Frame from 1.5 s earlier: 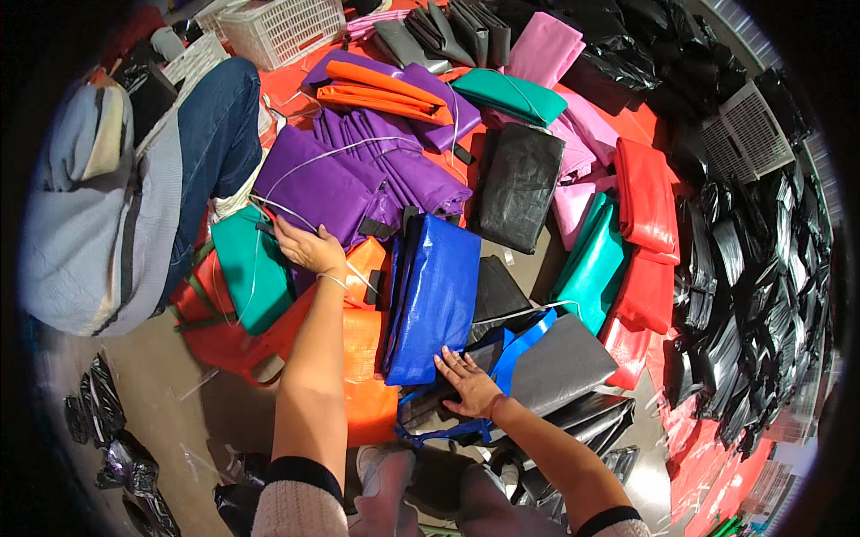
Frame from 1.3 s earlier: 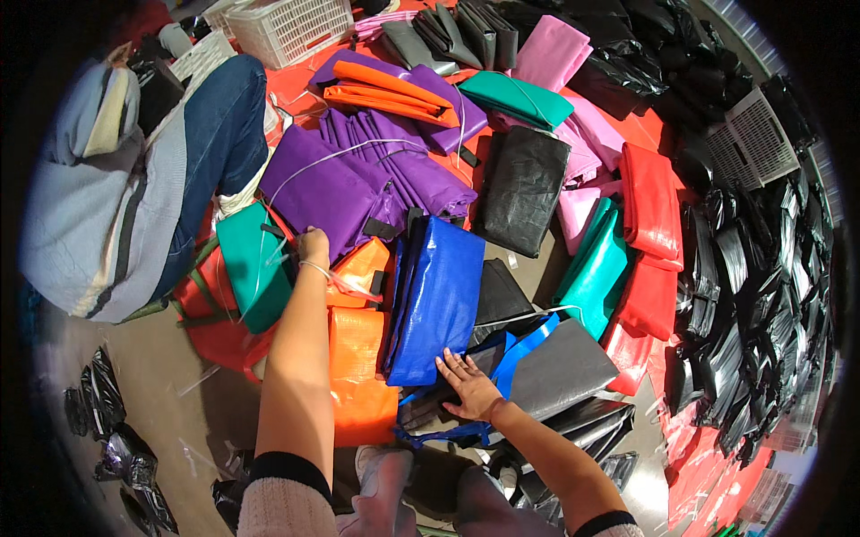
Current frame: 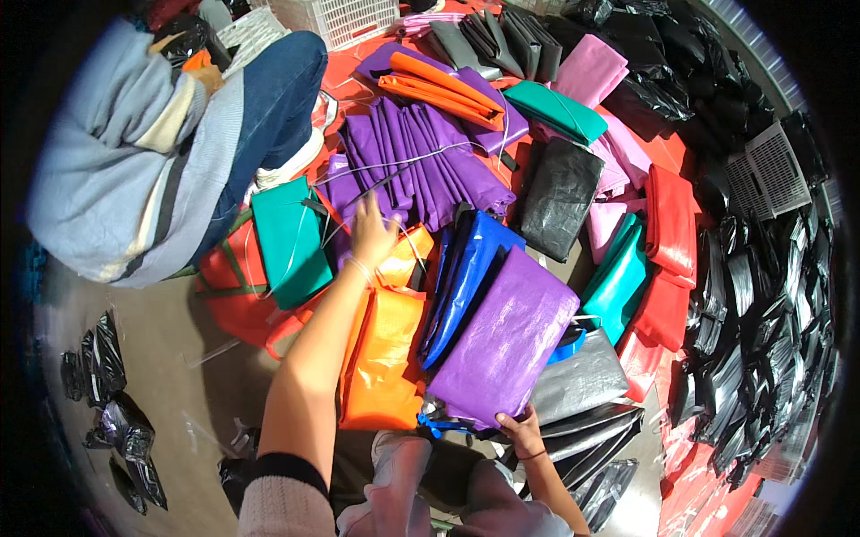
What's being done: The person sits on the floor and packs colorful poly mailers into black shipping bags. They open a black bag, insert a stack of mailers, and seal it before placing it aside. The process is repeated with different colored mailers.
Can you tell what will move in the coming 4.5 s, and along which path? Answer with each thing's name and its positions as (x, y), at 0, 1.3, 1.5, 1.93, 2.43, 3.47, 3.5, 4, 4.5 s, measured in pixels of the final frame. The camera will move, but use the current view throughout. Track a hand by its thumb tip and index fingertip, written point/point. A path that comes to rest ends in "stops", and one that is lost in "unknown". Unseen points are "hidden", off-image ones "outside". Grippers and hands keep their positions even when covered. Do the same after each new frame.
smooth folded purple mailer: (504, 336) (617, 417) (641, 459) (637, 508) outside outside outside hidden hidden
wrinkled folded purple mailer: (379, 154) (376, 406) (386, 336) (382, 352) (382, 352) (382, 288) (378, 289) (252, 535) outside
thick folded purple mailer: (423, 158) (463, 341) (471, 334) (438, 356) stops
glossy folded purple mailer: (470, 175) (525, 447) (511, 438) (501, 466) stops
left hand: (397, 221)/(375, 199) (491, 339)/(460, 386) (433, 399)/(435, 404) (329, 451)/(299, 432) outside (353, 333)/(372, 339) (349, 332)/(368, 336) outside/(214, 510) outside
right hand: (499, 417)/(510, 398) (614, 440)/(598, 425) (632, 472)/(617, 459) (632, 505)/(622, 492) outside outside outside outside outside

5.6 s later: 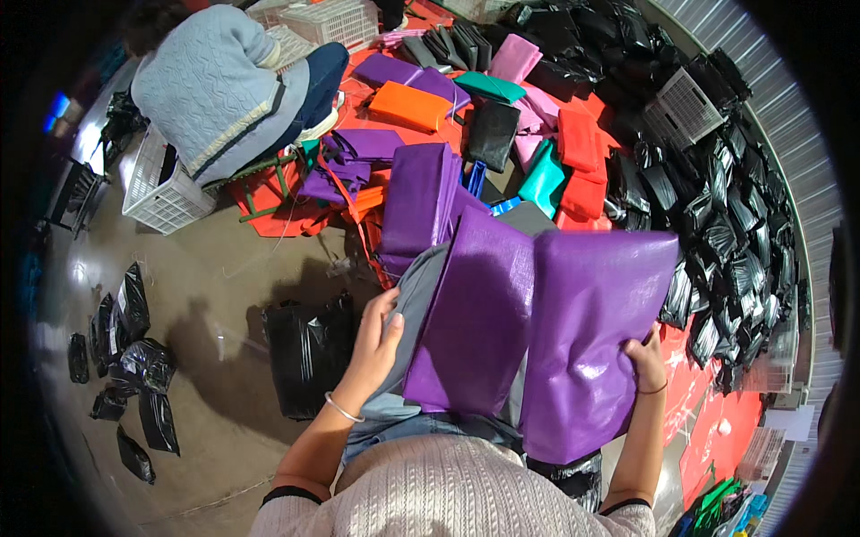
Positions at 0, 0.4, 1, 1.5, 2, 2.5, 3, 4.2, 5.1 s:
wrinkled folded purple mailer: (591, 342) (491, 329) (497, 332) (502, 327) (456, 434) (456, 434) hidden hidden hidden
thick folded purple mailer: (419, 201) (419, 201) (420, 200) (403, 185) (550, 259) (686, 305) (508, 330) (508, 277) (520, 329)
glossy folded purple mailer: (468, 205) (468, 205) (468, 205) (468, 205) (468, 205) (468, 205) (468, 205) (450, 245) (433, 129)
left hand: (399, 312)/(396, 293) (450, 347)/(435, 297) (403, 243)/(411, 261) (388, 205)/(380, 206) (457, 316)/(453, 315) (411, 283)/(392, 229) (474, 336)/(456, 276) (422, 272)/(408, 259) (392, 143)/(396, 131)
right hand: (624, 346)/(622, 319) (525, 317)/(530, 310) (520, 344)/(551, 322) (526, 344)/(557, 323) (603, 326)/(695, 336) (706, 350)/(709, 334) (538, 340)/(573, 309) (469, 406)/(494, 336) (463, 381)/(485, 321)

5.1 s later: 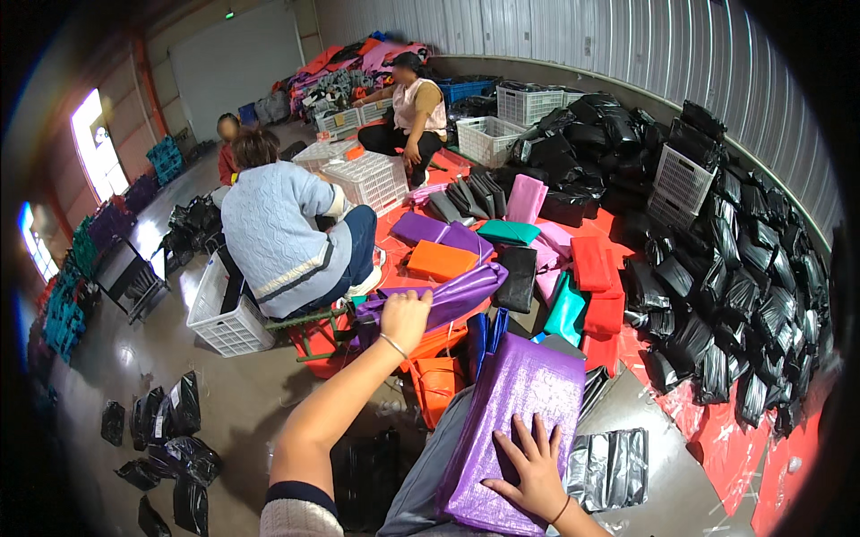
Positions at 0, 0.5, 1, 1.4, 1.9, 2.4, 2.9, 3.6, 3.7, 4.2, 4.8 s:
glossy folded purple mailer: (450, 293) (577, 269) (674, 307) (541, 429) (548, 425) (520, 424) (524, 425) (524, 414) (521, 413) (515, 448) (515, 448)
black plastic shipping bags: hidden hidden hidden hidden hidden (316, 371) (316, 371) (321, 272) (303, 288) (387, 268) (422, 278)
left hand: (421, 306)/(424, 295) (463, 323)/(498, 282) (576, 412)/(581, 313) (522, 459)/(506, 390) (473, 428)/(471, 394) (470, 445)/(459, 401) (310, 348)/(271, 364) (328, 314)/(321, 329) (315, 315)/(315, 322) (359, 313)/(359, 302) (487, 380)/(479, 327)
right hand: (484, 484)/(499, 436) (546, 385)/(577, 333) (633, 390)/(644, 359) (579, 437)/(585, 412) (580, 456)/(589, 430) (537, 459)/(565, 429) (552, 459)/(573, 432) (543, 451)/(566, 431) (544, 451)/(567, 431) (564, 430)/(600, 381) (478, 378)/(482, 296)

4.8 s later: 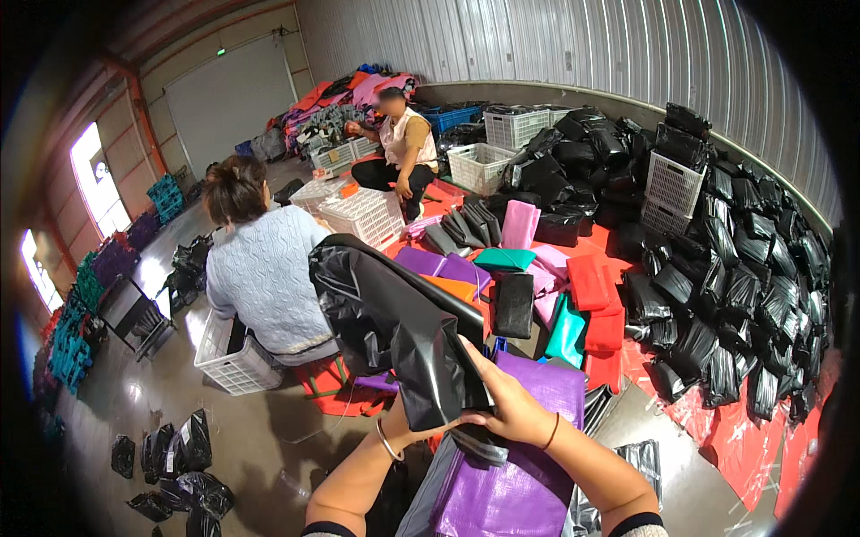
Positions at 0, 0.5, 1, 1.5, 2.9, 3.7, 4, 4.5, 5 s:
black plastic shipping bags: (400, 329) (445, 372) (518, 317) (566, 330) (509, 367) (528, 366) (533, 360) (578, 349) (540, 348)
single black plastic shipping bag: hidden hidden hidden hidden hidden hidden (601, 346) (699, 418) (671, 398)
left hand: (477, 414)/(466, 365) (448, 340)/(446, 321) (446, 279)/(442, 248) (488, 299)/(505, 292) (544, 390)/(544, 363) (527, 412)/(539, 391) (531, 417)/(543, 389) (525, 410)/(540, 388) (536, 409)/(549, 381)
right hand: (466, 413)/(462, 339) (473, 384)/(461, 338) (587, 284)/(578, 273) (632, 291)/(619, 289) (565, 390)/(565, 359) (596, 376)/(595, 371) (658, 353)/(657, 353) (687, 406)/(688, 402) (597, 392)/(597, 359)

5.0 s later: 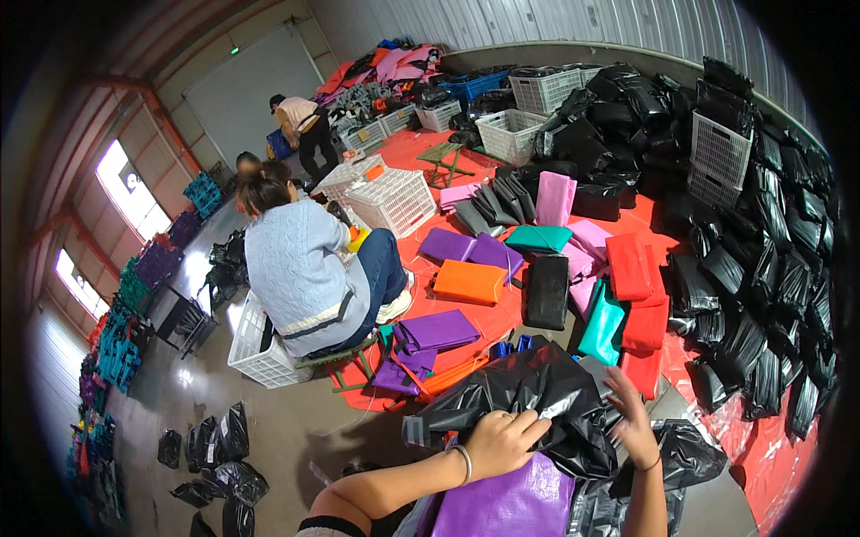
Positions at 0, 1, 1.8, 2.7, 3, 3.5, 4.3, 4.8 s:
black plastic shipping bags: (524, 400) (538, 321) (539, 329) (535, 406) (538, 403) (543, 403) (536, 411) (548, 410)
left hand: (528, 452)/(546, 424) (567, 328)/(554, 278) (513, 309)/(510, 301) (511, 467)/(517, 436) (514, 457)/(517, 441) (509, 465)/(517, 438) (427, 250)/(426, 236) (474, 474)/(510, 419)
right hand: (608, 432)/(618, 387) (597, 316)/(588, 312) (615, 320)/(607, 320) (535, 469)/(537, 439) (531, 458)/(537, 443) (528, 466)/(534, 443) (528, 453)/(534, 436) (531, 460)/(530, 435)

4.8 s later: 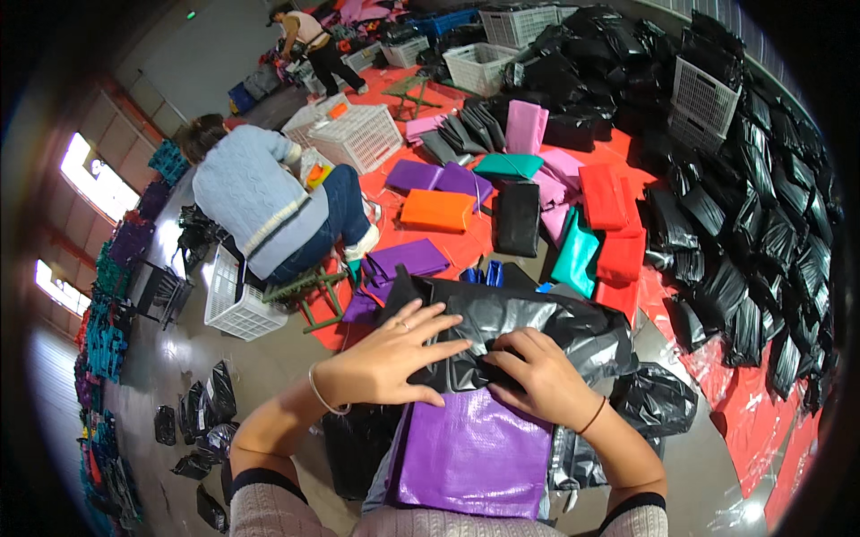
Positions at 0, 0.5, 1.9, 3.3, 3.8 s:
black plastic shipping bags: (513, 333) (507, 278) (547, 273) (485, 172) (473, 267)
left hand: (438, 404)/(471, 343) (388, 273)/(407, 235) (438, 282)/(438, 277) (431, 115)/(449, 119) (394, 218)/(395, 218)
right hand: (498, 388)/(494, 360) (612, 235)/(614, 221) (640, 240)/(646, 221) (534, 203)/(527, 189) (527, 283)/(512, 264)

